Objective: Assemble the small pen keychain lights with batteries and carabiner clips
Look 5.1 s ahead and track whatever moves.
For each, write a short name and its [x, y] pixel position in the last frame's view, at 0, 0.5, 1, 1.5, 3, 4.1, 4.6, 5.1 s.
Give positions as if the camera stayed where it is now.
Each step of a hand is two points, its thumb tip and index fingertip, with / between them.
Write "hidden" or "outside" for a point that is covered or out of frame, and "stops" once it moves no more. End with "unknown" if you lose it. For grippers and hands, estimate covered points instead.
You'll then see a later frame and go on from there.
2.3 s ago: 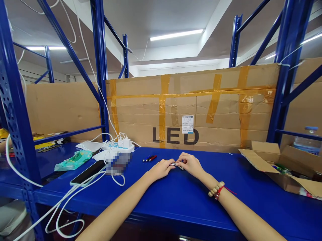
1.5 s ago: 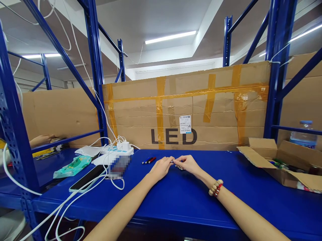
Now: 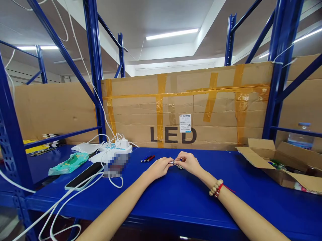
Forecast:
right hand: [174, 161]/[175, 163] [174, 160]/[174, 161] [173, 162]/[178, 166] [168, 155]/[175, 164] [176, 165]/[178, 165] [176, 157]/[177, 159] [186, 160]/[185, 161] [186, 160]/[186, 163]

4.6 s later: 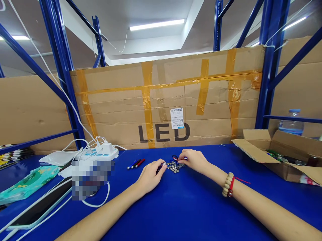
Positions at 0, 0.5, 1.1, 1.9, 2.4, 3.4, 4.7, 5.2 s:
small blue pen keychain light: [160, 167] [160, 170] [161, 171] [163, 173] [165, 167] stops
left hand: [166, 165]/[167, 169] [166, 170]/[165, 171] [165, 172]/[163, 170] [168, 175]/[165, 172] [166, 170]/[164, 170] stops
right hand: [180, 161]/[179, 163] [180, 161]/[181, 164] [179, 163]/[180, 166] [177, 160]/[177, 161] [165, 167]/[168, 166] [166, 168]/[173, 175] [168, 167]/[170, 170] [164, 168]/[169, 175]

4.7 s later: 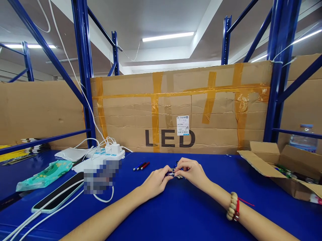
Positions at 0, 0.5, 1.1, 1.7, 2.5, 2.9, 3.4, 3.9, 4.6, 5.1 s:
right hand: [173, 171]/[175, 174] [169, 172]/[173, 179] [171, 169]/[173, 175] [172, 172]/[175, 176] [175, 168]/[173, 169] [176, 170]/[176, 175] [176, 173]/[176, 175] [174, 172]/[176, 173] [174, 175]/[175, 182] [173, 174]/[176, 184]

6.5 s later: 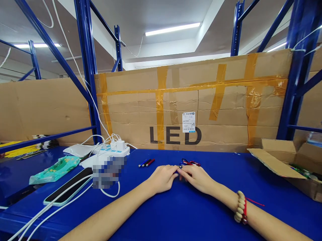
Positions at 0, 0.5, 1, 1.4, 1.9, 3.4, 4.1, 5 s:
left hand: [176, 175]/[179, 176] [176, 175]/[179, 178] [176, 175]/[179, 178] [177, 175]/[180, 178] [176, 174]/[179, 177] [178, 175]/[181, 179] [176, 173]/[179, 170] [178, 170]/[180, 174]
right hand: [178, 169]/[181, 181] [177, 169]/[181, 181] [177, 169]/[181, 181] [177, 170]/[180, 182] [178, 168]/[180, 182] [179, 171]/[181, 173] [176, 169]/[180, 176] [180, 168]/[179, 169]

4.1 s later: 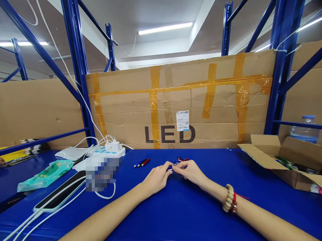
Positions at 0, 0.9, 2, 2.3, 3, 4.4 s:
right hand: [170, 167]/[174, 174] [173, 166]/[173, 167] [172, 167]/[174, 167] [174, 165]/[173, 165] [174, 168]/[175, 172] [174, 170]/[175, 171]

